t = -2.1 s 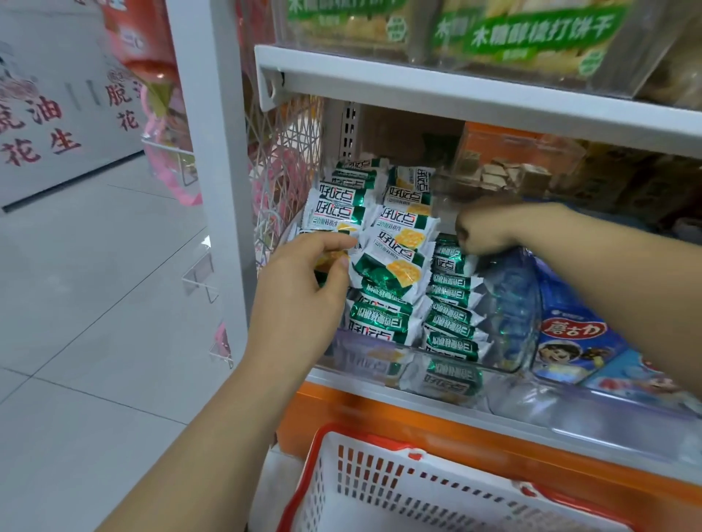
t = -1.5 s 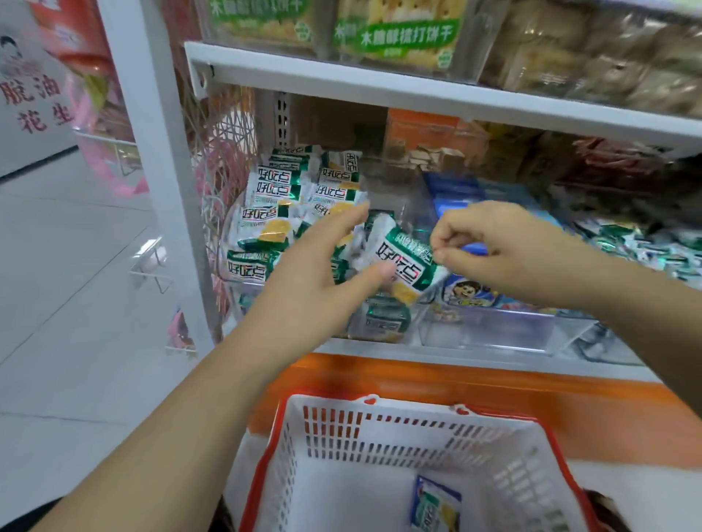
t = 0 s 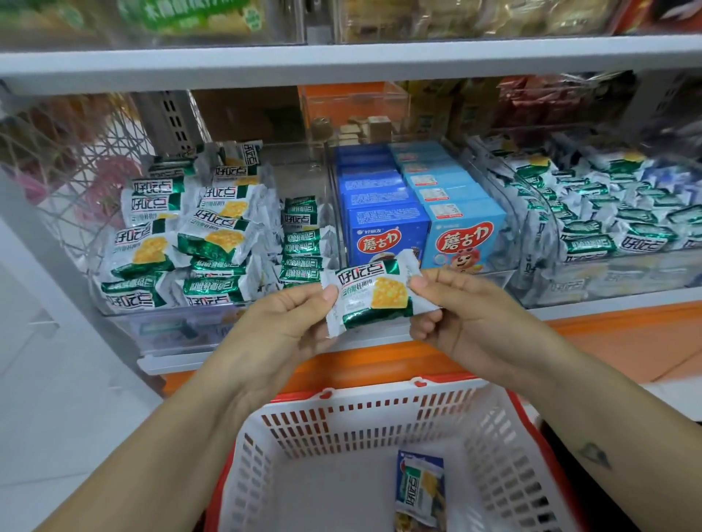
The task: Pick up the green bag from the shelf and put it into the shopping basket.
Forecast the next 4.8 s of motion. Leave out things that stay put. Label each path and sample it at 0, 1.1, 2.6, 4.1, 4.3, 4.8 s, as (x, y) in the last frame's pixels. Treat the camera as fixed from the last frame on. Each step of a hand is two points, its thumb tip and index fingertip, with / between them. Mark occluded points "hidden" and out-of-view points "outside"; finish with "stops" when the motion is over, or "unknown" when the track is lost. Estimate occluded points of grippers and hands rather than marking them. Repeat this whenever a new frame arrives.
green and white biscuit packet: (373, 293) (367, 304) (304, 194) hidden hidden hidden
green and white biscuit packet: hidden hidden hidden (301, 192) (303, 172) (378, 305)
left hand: (341, 293)/(351, 307) (340, 305)/(333, 253) (173, 164)/(183, 150) (214, 213)/(228, 193) (224, 203)/(221, 175) (365, 285)/(362, 303)
right hand: (411, 281)/(409, 289) (398, 296)/(400, 281) (313, 189)/(297, 175) (294, 186)/(307, 177) (302, 167)/(326, 174) (404, 297)/(411, 292)

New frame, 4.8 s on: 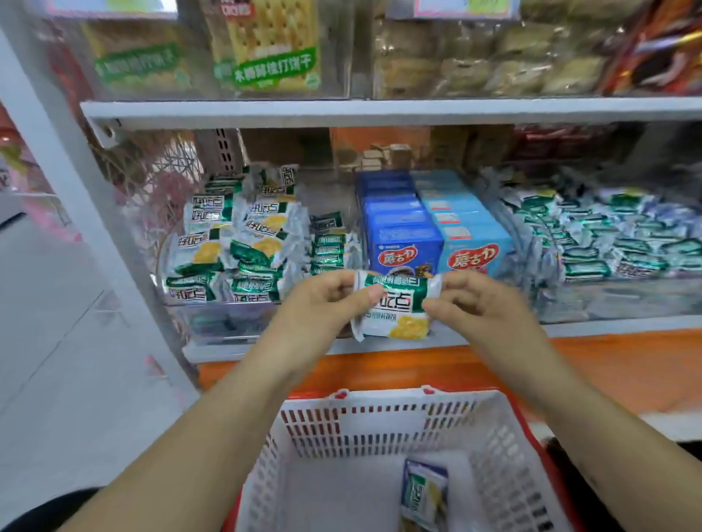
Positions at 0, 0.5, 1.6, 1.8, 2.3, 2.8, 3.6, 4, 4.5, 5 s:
green and white biscuit packet: (396, 306) (414, 324) (420, 319) (413, 335) (403, 332) (410, 331) (356, 220) (329, 200) hidden hidden
left hand: (386, 289)/(382, 305) (382, 298)/(402, 305) (379, 330)/(385, 329) (397, 318)/(393, 317) (378, 332)/(381, 299) (385, 322)/(382, 314) (303, 232)/(309, 235) (279, 210)/(284, 189) (263, 218)/(275, 205) (268, 221)/(272, 207)
right hand: (418, 301)/(423, 297) (446, 307)/(452, 320) (456, 294)/(447, 313) (434, 316)/(439, 338) (431, 325)/(426, 331) (442, 318)/(433, 318) (362, 229)/(354, 198) (331, 200)/(322, 183) (327, 237)/(329, 217) (321, 220)/(323, 209)

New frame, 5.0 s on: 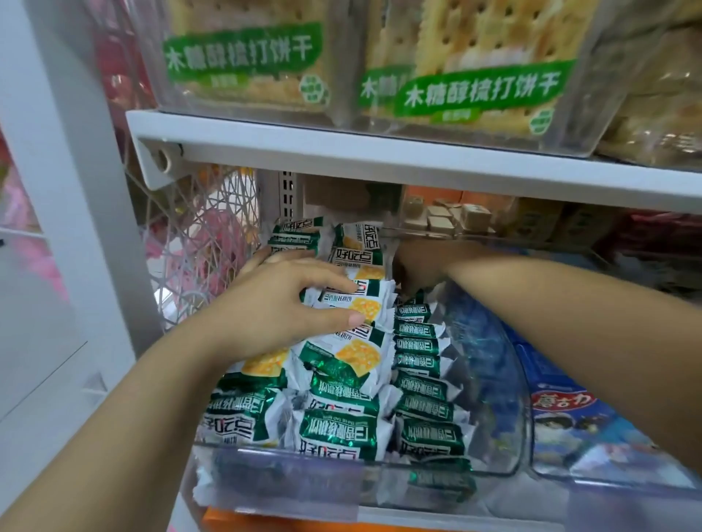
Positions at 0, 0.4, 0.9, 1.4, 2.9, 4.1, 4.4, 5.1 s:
green and white biscuit packet: hidden hidden (449, 301) outside outside outside outside outside
left hand: (371, 319)/(367, 288) (365, 316)/(367, 284) (376, 311)/(372, 274) outside outside outside outside (558, 527)/outside
right hand: (400, 295)/(410, 285) (400, 299)/(409, 287) (459, 269)/(464, 288) outside outside outside outside outside

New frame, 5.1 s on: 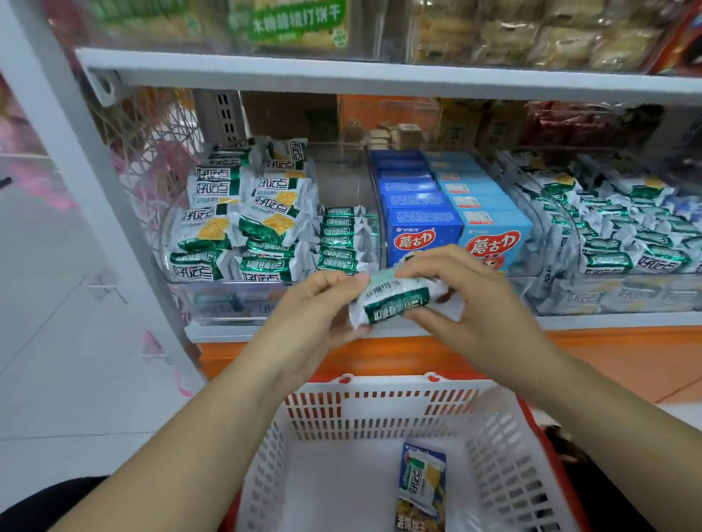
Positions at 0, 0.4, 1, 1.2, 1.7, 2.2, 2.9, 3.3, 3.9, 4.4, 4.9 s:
green and white biscuit packet: (395, 297) (291, 251) (143, 188) (137, 185) (153, 183) (277, 209) (288, 246) (346, 175) (333, 185) hidden hidden
green and white biscuit packet: (271, 226) (271, 226) (271, 226) (265, 220) (273, 223) (272, 216) (280, 244) (340, 168) hidden hidden hidden
left hand: (371, 275)/(363, 289) (279, 240)/(287, 227) (130, 167)/(134, 176) (127, 158)/(128, 171) (138, 169)/(141, 176) (229, 188)/(253, 203) (292, 261)/(277, 191) (267, 192)/(262, 148) (278, 191)/(281, 167) stops
right hand: (399, 309)/(392, 273) (291, 237)/(291, 243) (265, 234)/(280, 199) (268, 226)/(272, 212) (258, 241)/(278, 215) (262, 251)/(263, 184) (287, 270)/(262, 216) (333, 196)/(338, 154) (338, 201)/(336, 181) (346, 182)/(333, 183) (357, 203)/(336, 204)

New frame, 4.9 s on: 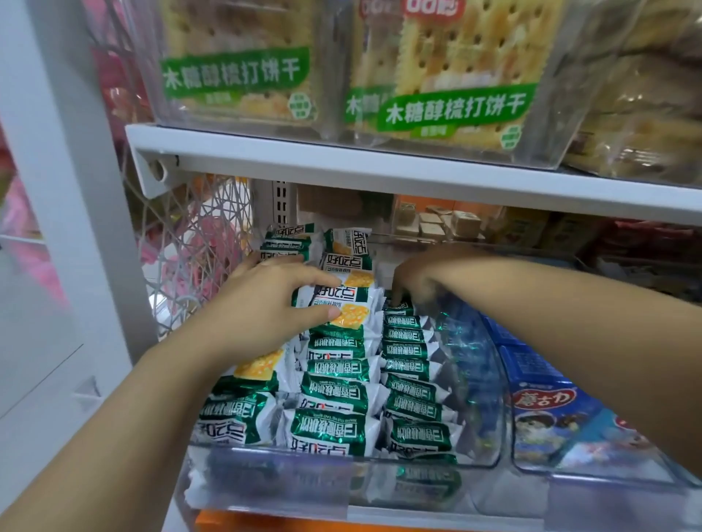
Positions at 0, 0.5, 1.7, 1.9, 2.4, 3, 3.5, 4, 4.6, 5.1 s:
green and white biscuit packet: (344, 307) (338, 307) (336, 294) (352, 266) (392, 287) (380, 297) hidden hidden hidden hidden
green and white biscuit packet: (349, 242) (349, 242) (349, 242) (349, 242) (349, 242) (346, 246) (377, 269) (344, 316) (350, 310) (406, 273)
green and white biscuit packet: (253, 366) (253, 366) (253, 366) (253, 366) (253, 366) (253, 366) (253, 363) (261, 350) (360, 318) (418, 284)
left hand: (345, 301)/(350, 271) (346, 303)/(346, 269) (329, 291)/(324, 279) (326, 289)/(324, 276) (315, 262)/(319, 254) (294, 279)/(295, 265) (287, 361)/(288, 306) (286, 351)/(302, 297) (362, 280)/(372, 269) (330, 263)/(334, 218)
right hand: (425, 309)/(394, 303) (344, 298)/(348, 278) (339, 301)/(338, 240) (365, 281)/(365, 230) (399, 294)/(381, 254) (324, 248)/(358, 219) (354, 266)/(378, 261) (357, 339)/(347, 283) (366, 344)/(369, 287) (408, 302)/(406, 246)

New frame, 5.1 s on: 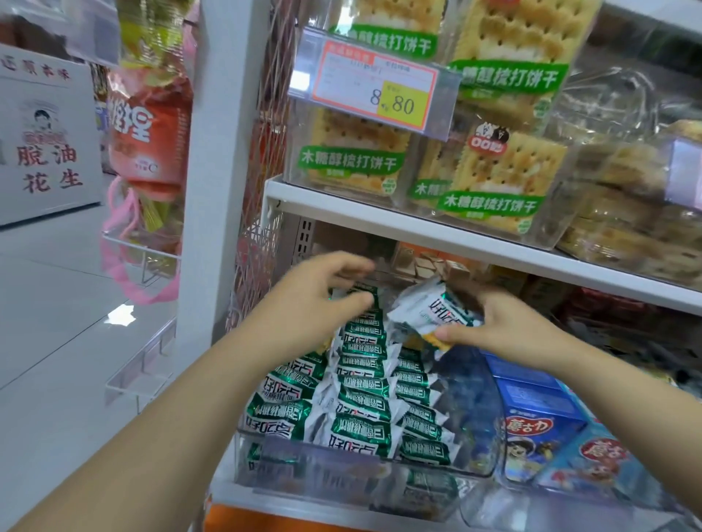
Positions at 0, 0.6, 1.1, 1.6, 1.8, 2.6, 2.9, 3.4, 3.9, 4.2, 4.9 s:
green and white biscuit packet: (429, 309) (413, 323) (411, 329) (413, 329) (414, 324) (417, 331) hidden hidden hidden hidden hidden
green and white biscuit packet: (440, 319) (416, 336) (413, 343) (413, 343) (413, 339) (415, 346) (414, 356) hidden hidden hidden hidden
bunch of green and white biscuit packets: (317, 312) (317, 312) (317, 312) (317, 312) (317, 312) (317, 312) (314, 314) (312, 304) (392, 330) (430, 346) (424, 355)
left hand: (379, 294)/(384, 260) (320, 318)/(318, 267) (320, 316)/(323, 270) (324, 317)/(326, 271) (325, 316)/(327, 272) (325, 317)/(327, 273) (317, 317)/(313, 257) (317, 300)/(314, 245) (393, 352)/(384, 250) (428, 369)/(428, 267) (317, 295)/(332, 269)
right hand: (428, 333)/(426, 288) (409, 346)/(401, 305) (412, 357)/(408, 302) (406, 357)/(401, 304) (406, 351)/(401, 293) (409, 330)/(401, 305) (333, 312)/(334, 270) (307, 340)/(319, 274) (387, 367)/(387, 304) (411, 377)/(399, 299) (422, 370)/(407, 317)

